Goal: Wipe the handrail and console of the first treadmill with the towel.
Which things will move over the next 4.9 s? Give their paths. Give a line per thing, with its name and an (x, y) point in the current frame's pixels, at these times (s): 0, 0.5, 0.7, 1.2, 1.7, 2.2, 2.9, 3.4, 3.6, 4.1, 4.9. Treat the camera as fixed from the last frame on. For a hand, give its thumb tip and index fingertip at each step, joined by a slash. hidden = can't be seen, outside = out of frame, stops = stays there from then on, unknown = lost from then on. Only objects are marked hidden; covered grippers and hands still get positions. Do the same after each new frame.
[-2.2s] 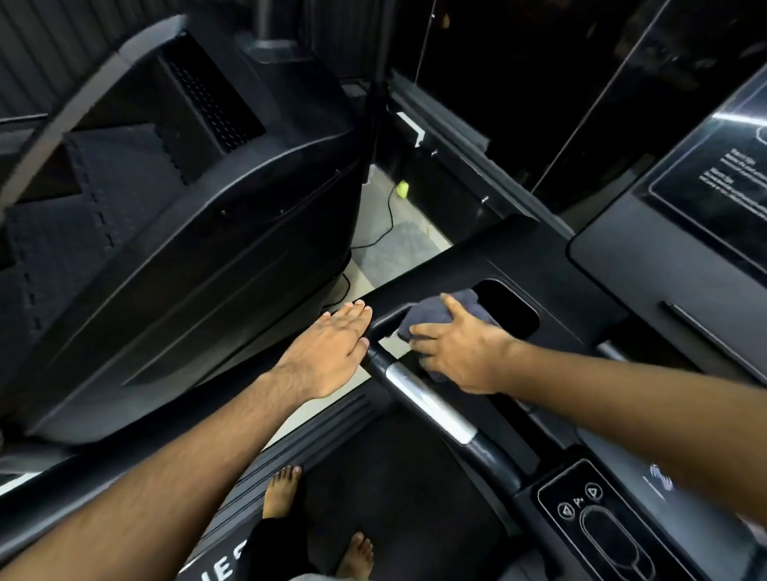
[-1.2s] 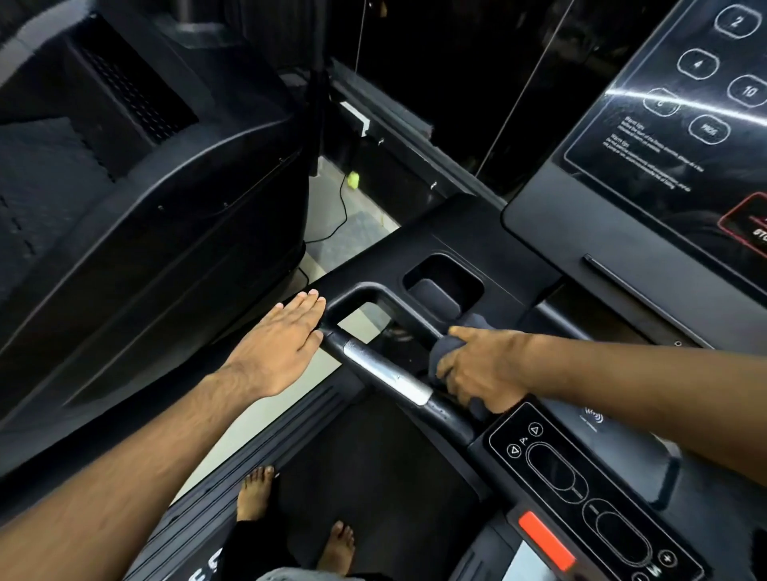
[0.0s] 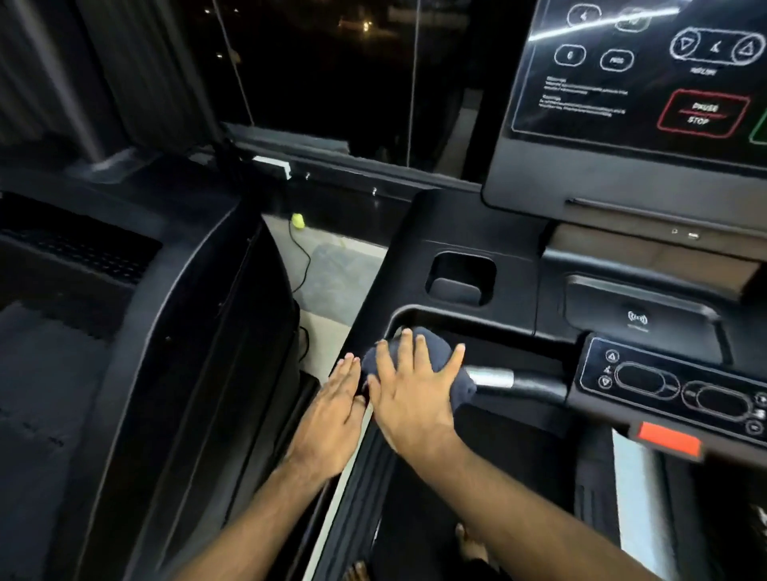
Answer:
dark blue-grey towel: (419, 357) (481, 364) (434, 360) (530, 374) (425, 370) (498, 386) (505, 364) (452, 369) (437, 361) (466, 470) (447, 401)
left hand: (359, 390)/(356, 350) (368, 396)/(368, 351) (369, 395)/(370, 350) (371, 393)/(372, 348) (368, 393)/(370, 347) (369, 398)/(370, 351) (371, 396)/(372, 349) (372, 396)/(373, 349) (369, 395)/(373, 348) (366, 399)/(372, 351) (353, 408)/(371, 360)
right hand: (375, 376)/(386, 340) (438, 362)/(454, 355) (411, 372)/(427, 362) (488, 383)/(517, 351) (451, 415)/(405, 396) (510, 421)/(478, 402) (476, 359)/(485, 358) (423, 366)/(424, 358) (424, 378)/(417, 358) (452, 494)/(444, 451) (440, 396)/(485, 400)

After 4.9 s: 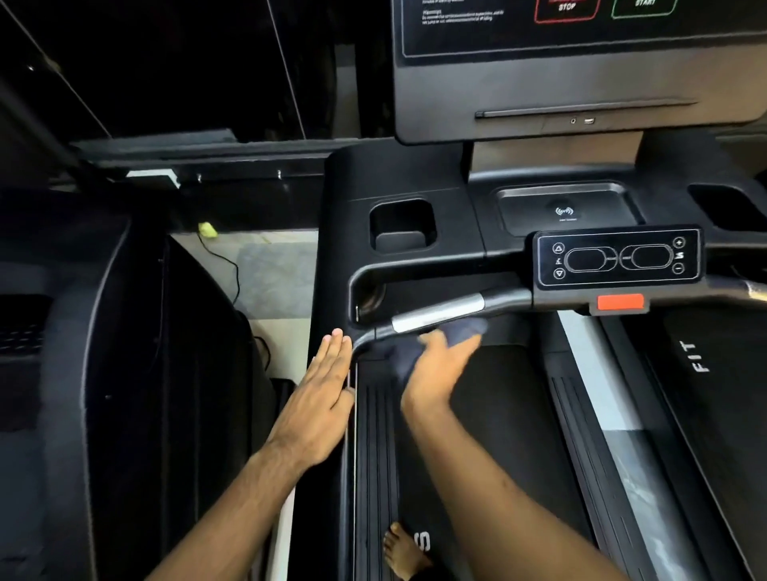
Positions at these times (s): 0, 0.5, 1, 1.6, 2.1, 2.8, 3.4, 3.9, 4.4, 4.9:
dark blue-grey towel: (429, 344) (379, 371) (407, 455) (360, 415) (357, 435) (354, 467) (351, 501) (357, 577) (362, 570) outside
left hand: (344, 385)/(345, 332) (334, 404)/(341, 347) (344, 441)/(334, 389) (350, 427)/(333, 395) (346, 445)/(330, 406) (345, 478)/(327, 434) (340, 537)/(324, 481) outside/(320, 520) outside/(316, 565) outside
right hand: (422, 341)/(462, 329) (366, 380)/(381, 349) (408, 452)/(400, 419) (350, 399)/(357, 369) (353, 423)/(362, 387) (357, 452)/(363, 415) (359, 485)/(366, 441) (356, 575)/(364, 512) (359, 571)/(363, 520) outside

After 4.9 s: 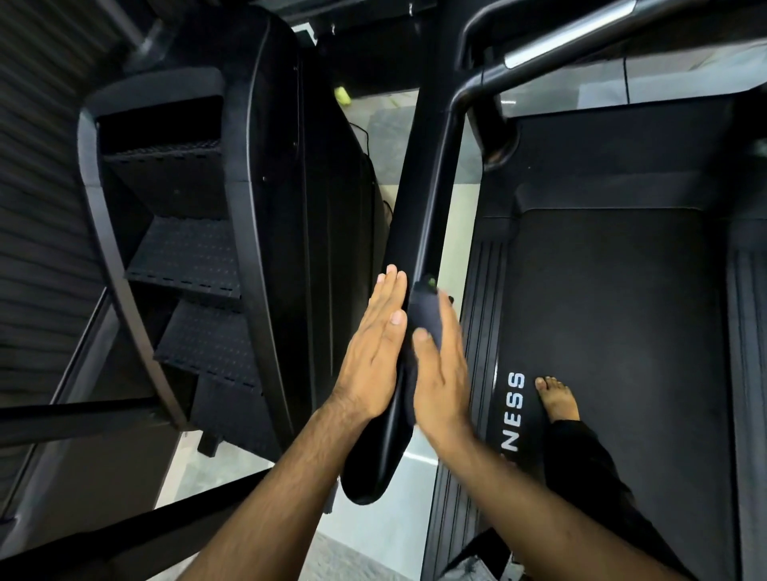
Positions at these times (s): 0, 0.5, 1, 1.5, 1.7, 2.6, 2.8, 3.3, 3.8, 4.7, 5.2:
dark blue-grey towel: (423, 328) (428, 349) (423, 381) (403, 441) (419, 422) (440, 344) (435, 369) (445, 319) (449, 267) (450, 261) (467, 174)
left hand: (396, 311)/(397, 276) (389, 353)/(391, 311) (383, 384)/(385, 340) (379, 419)/(380, 369) (383, 429)/(383, 376) (406, 363)/(398, 318) (412, 357)/(401, 312) (426, 328)/(406, 286) (434, 283)/(414, 247) (446, 226)/(421, 187) (452, 188)/(429, 152)
right hand: (422, 328)/(439, 286) (415, 367)/(433, 325) (420, 383)/(435, 346) (395, 441)/(423, 388) (406, 418)/(410, 396) (429, 356)/(429, 330) (427, 358)/(428, 340) (428, 326)/(430, 308) (443, 264)/(444, 250) (447, 230)/(445, 224) (459, 169)/(461, 164)

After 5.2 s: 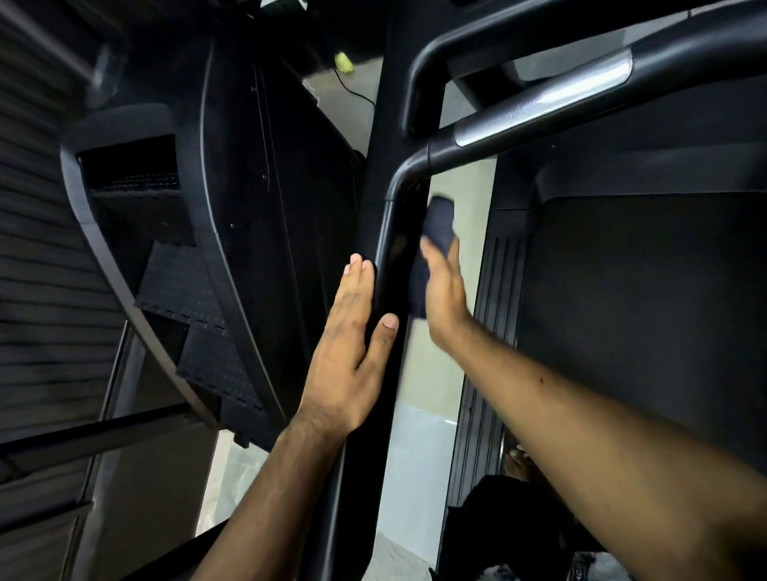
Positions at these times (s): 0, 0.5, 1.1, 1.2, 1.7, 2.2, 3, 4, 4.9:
dark blue-grey towel: (433, 246) (432, 244) (428, 243) (426, 257) (231, 310) (224, 506) (294, 554) (311, 506) (320, 428)
left hand: (389, 314)/(363, 261) (398, 246)/(377, 194) (398, 256)/(375, 198) (393, 269)/(372, 214) (270, 389)/(259, 355) (242, 567)/(240, 540) outside outside (295, 541)/(298, 525)
right hand: (421, 245)/(427, 230) (428, 213)/(426, 204) (420, 250)/(423, 219) (419, 262)/(418, 226) (257, 319)/(208, 289) (224, 486)/(217, 494) outside (290, 541)/(305, 544) (299, 464)/(324, 456)

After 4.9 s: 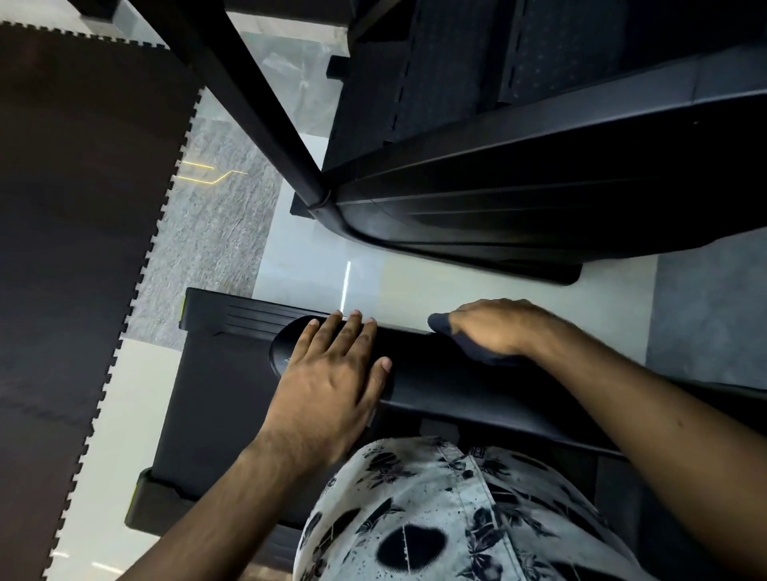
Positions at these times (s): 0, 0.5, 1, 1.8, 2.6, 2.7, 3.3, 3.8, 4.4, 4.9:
dark blue-grey towel: (470, 340) (480, 349) (554, 357) (605, 365) (671, 379) (671, 375) (724, 389) outside outside outside
left hand: (385, 359)/(372, 320) (417, 366)/(405, 327) (469, 372)/(453, 323) (552, 385)/(524, 333) (632, 398)/(596, 340) (650, 401)/(611, 341) (746, 416)/(691, 354) outside/(748, 363) outside outside
right hand: (435, 323)/(431, 330) (465, 337)/(450, 355) (504, 336)/(501, 343) (593, 336)/(585, 346) (658, 366)/(624, 353) (675, 368)/(639, 360) (736, 380)/(694, 356) outside/(753, 367) outside outside

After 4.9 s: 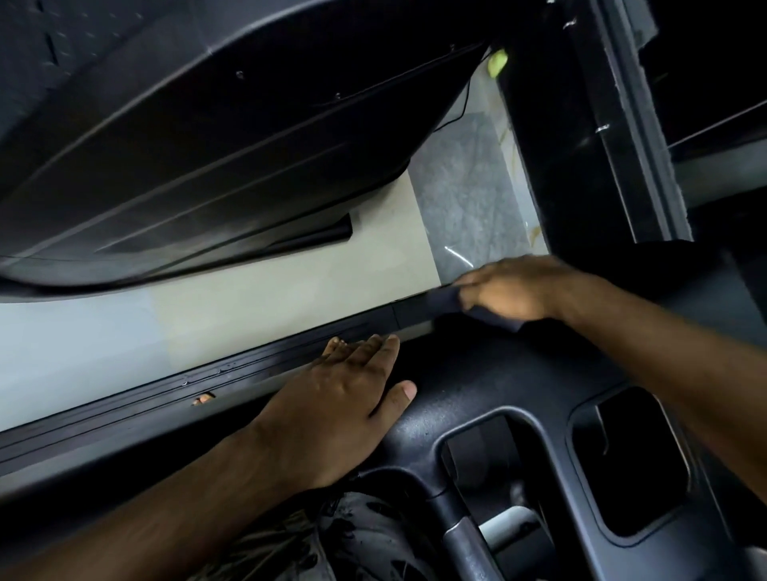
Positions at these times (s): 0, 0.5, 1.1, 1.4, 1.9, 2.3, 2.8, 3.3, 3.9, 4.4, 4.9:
dark blue-grey towel: (485, 304) (473, 308) (517, 286) (534, 281) (591, 254) (608, 242) (694, 241) (608, 313) outside outside outside
left hand: (418, 384)/(401, 327) (450, 364)/(432, 319) (492, 334)/(469, 304) (507, 326)/(480, 300) (530, 316)/(516, 287) (559, 311)/(539, 284) (596, 297)/(588, 268) (519, 325)/(538, 314) outside outside outside
right hand: (447, 301)/(449, 307) (470, 303)/(453, 294) (504, 288)/(488, 274) (527, 279)/(516, 273) (567, 245)/(565, 242) (580, 251)/(586, 246) (658, 239)/(683, 231) (562, 333)/(564, 286) outside outside outside

